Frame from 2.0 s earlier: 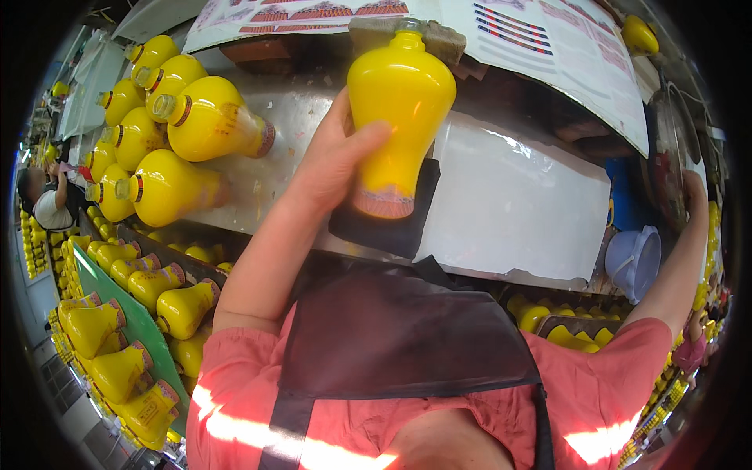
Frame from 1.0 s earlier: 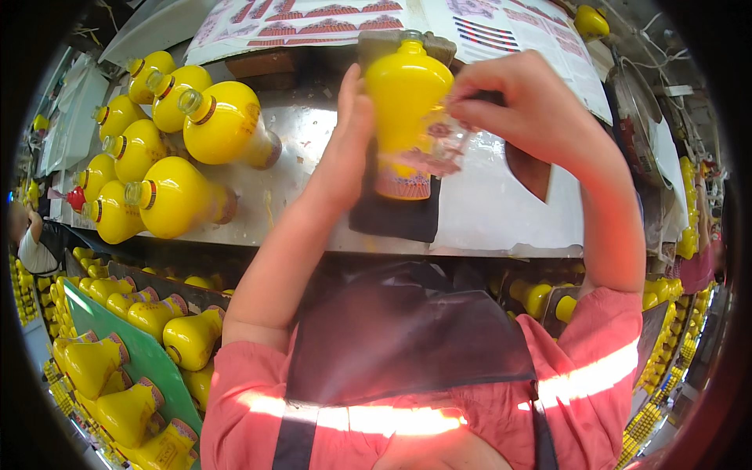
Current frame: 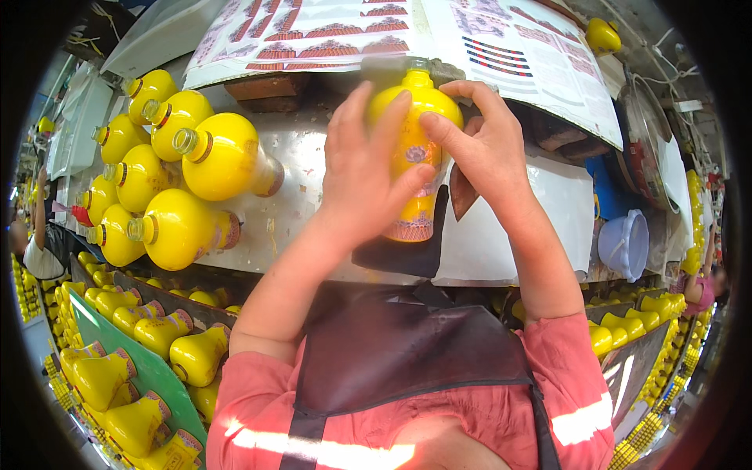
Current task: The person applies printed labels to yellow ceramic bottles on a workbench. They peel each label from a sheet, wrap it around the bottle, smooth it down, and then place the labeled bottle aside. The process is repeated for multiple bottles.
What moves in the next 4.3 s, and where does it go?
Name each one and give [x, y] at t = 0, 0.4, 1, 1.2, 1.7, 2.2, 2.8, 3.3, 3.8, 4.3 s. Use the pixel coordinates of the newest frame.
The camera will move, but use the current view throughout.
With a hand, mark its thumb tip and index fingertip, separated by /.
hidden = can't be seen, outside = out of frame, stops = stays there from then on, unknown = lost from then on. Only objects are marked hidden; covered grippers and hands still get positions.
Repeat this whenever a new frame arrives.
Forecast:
brown flat scraper: [462, 190] [458, 200] [468, 210] [467, 213] [470, 238] [453, 243] [445, 245] [438, 241] stops
left hand: [430, 173]/[389, 95] [424, 175]/[375, 92] [428, 177]/[376, 95] [424, 177]/[371, 93] [388, 170]/[362, 109] [368, 138]/[363, 92] [413, 108]/[396, 83] [390, 109]/[392, 87] [391, 145]/[372, 91] [389, 178]/[360, 110]
right hand: [427, 119]/[447, 94] [433, 130]/[422, 89] [426, 150]/[422, 96] [436, 144]/[438, 88] [440, 174]/[463, 114] [437, 168]/[462, 117] [419, 181]/[460, 121] [410, 189]/[463, 126] stops

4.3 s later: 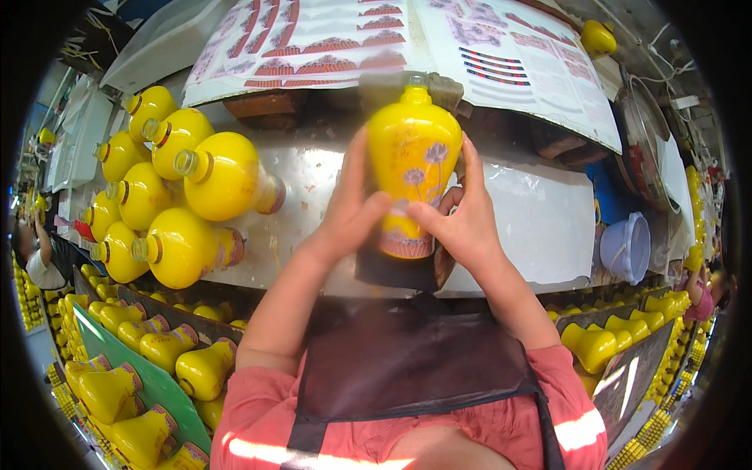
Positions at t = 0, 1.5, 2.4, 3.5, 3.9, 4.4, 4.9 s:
brown flat scraper: [444, 253] [454, 259] [483, 224] [466, 214] [470, 212] [479, 211] [508, 129]
left hand: [390, 194]/[360, 126] [406, 195]/[358, 126] [378, 175]/[361, 101] [429, 189]/[389, 111] [433, 189]/[386, 112] stops
right hand: [414, 207]/[460, 137] [429, 190]/[456, 133] [480, 139]/[473, 117] [434, 151]/[413, 115] [432, 151]/[410, 116] [432, 161]/[413, 121] [526, 69]/[502, 80]

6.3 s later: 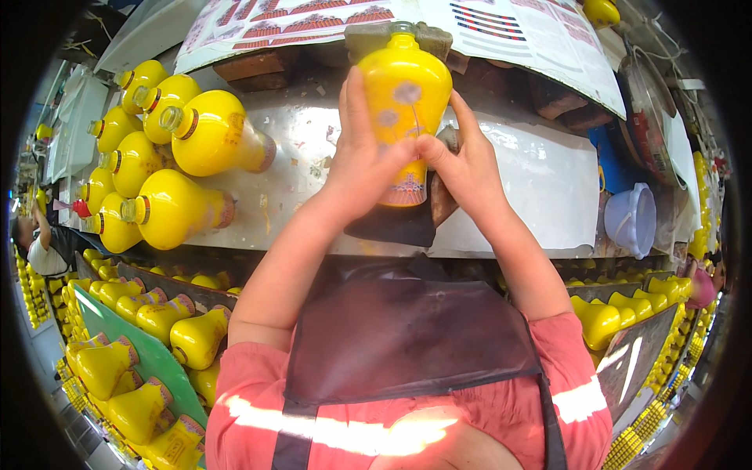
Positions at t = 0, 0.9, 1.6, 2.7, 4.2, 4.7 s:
purple flower decal: [397, 117] [399, 117] [400, 116] [397, 117] [428, 116] [429, 117]
brown flat scraper: [442, 197] [449, 194] [440, 196] [415, 143] [400, 167] [371, 197]
left hand: [410, 144]/[352, 72] [393, 130]/[351, 71] [401, 135]/[351, 74] [373, 90]/[354, 65] [384, 144]/[352, 85] [352, 117]/[357, 82]
right hand: [414, 139]/[451, 85] [428, 131]/[446, 85] [419, 126]/[448, 84] [430, 141]/[405, 117] [421, 188]/[408, 179] [401, 209]/[374, 198]

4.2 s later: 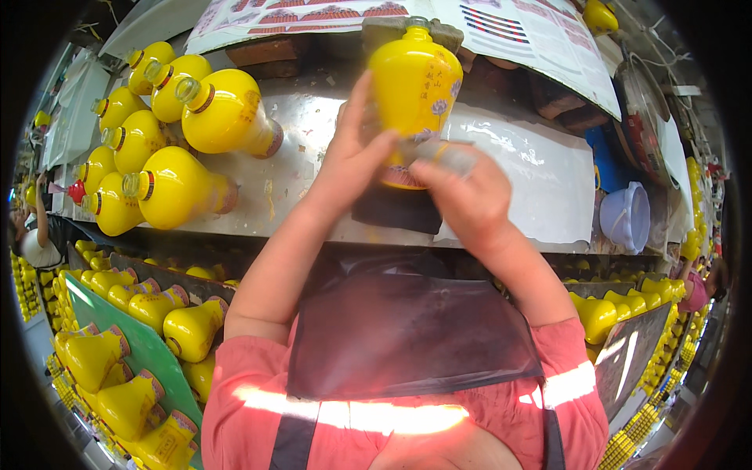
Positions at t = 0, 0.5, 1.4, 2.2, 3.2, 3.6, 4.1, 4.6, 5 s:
purple flower decal: [437, 108] [439, 108] [434, 112] [419, 120] [429, 117] [423, 118] [411, 115] [402, 109] [406, 110]
brown flat scraper: [411, 153] [382, 181] [438, 38] [435, 97] [471, 33] [420, 137] [446, 149] [470, 113] [442, 136]
left hand: [394, 133]/[364, 75] [366, 104]/[370, 72] [427, 74]/[397, 43] [418, 49]/[408, 37] [424, 64]/[404, 41] [402, 44]/[400, 44] [381, 51]/[391, 45] [413, 114]/[357, 61] [405, 110]/[351, 67]
right hand: [430, 174]/[420, 164] [411, 194]/[387, 181] [442, 32]/[441, 8] [443, 130]/[435, 118] [475, 23]/[474, 6] [440, 158]/[427, 147] [447, 154]/[446, 139] [460, 123]/[475, 104] [440, 133]/[462, 110]

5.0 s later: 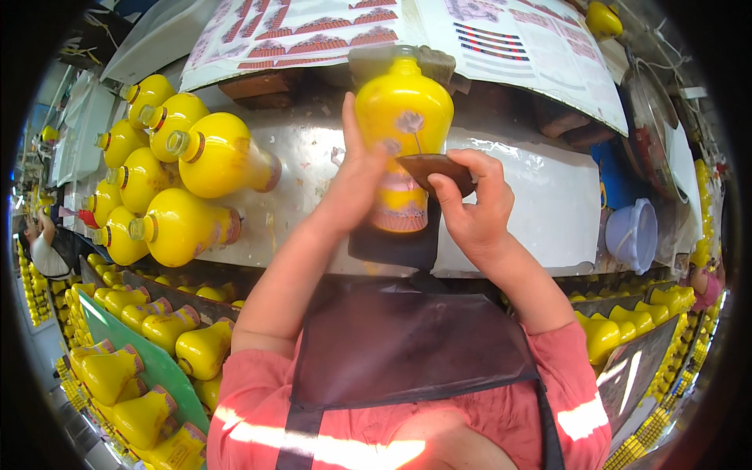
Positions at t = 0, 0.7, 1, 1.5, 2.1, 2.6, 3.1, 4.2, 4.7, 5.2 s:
yellow ceramic bottle: [403, 136] [412, 136] [414, 136] [406, 136] [403, 133] [403, 129] [403, 133] [406, 145] [424, 134] [409, 145]
purple flower decal: [399, 143] [418, 148] [420, 148] [414, 146] [428, 142] hidden hidden hidden hidden hidden
brown flat scraper: [435, 173] [426, 81] [419, 79] [478, 128] [408, 198] [408, 183] [471, 168] [523, 111] [516, 145] [507, 148]
thin red and blue decal strip: [495, 53] [495, 53] [495, 53] [495, 53] [495, 53] [495, 53] [495, 53] [490, 54] [491, 63] [486, 67]
left hand: [396, 147]/[343, 98] [428, 172]/[355, 95] [427, 171]/[356, 98] [413, 224]/[394, 146] [407, 211]/[375, 136] [394, 203]/[350, 139] [397, 207]/[359, 138] [361, 80]/[380, 78] [408, 117]/[420, 93] [490, 124]/[491, 115]
right hand: [433, 168]/[455, 145] [430, 65]/[429, 44] [419, 67]/[423, 57] [473, 134]/[484, 123] [409, 199]/[407, 197] [418, 195]/[413, 192] [480, 149]/[474, 135] [526, 66]/[520, 58] [520, 100]/[521, 74] [508, 91]/[497, 95]

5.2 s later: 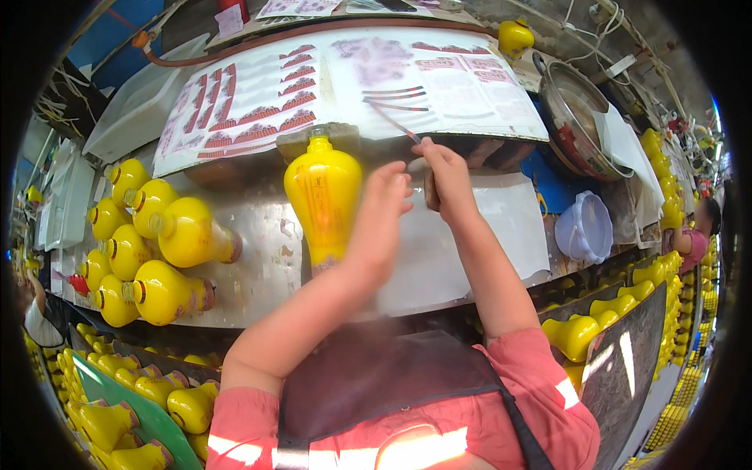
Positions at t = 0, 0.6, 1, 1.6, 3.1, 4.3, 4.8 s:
yellow ceramic bottle: [324, 202] [324, 202] [324, 202] [324, 202] [335, 238] [329, 255] [328, 254]
brown flat scraper: [431, 190] [486, 212] [450, 209] [388, 204] [401, 249] [402, 276] [406, 281]
thin red and blue decal strip: [396, 125] [429, 173] [363, 173] [333, 159] [336, 210] [325, 230] [325, 230]
left hand: [396, 176]/[404, 166] [397, 166]/[413, 155] [335, 176]/[339, 177] [316, 156]/[312, 162] [319, 210]/[307, 207] [310, 223]/[308, 217] [305, 213]/[309, 206]
right hand: [420, 140]/[415, 146] [442, 163]/[447, 175] [393, 161]/[398, 170] [360, 152]/[367, 162] [373, 184]/[371, 182] [346, 220]/[349, 197] [348, 225]/[353, 200]

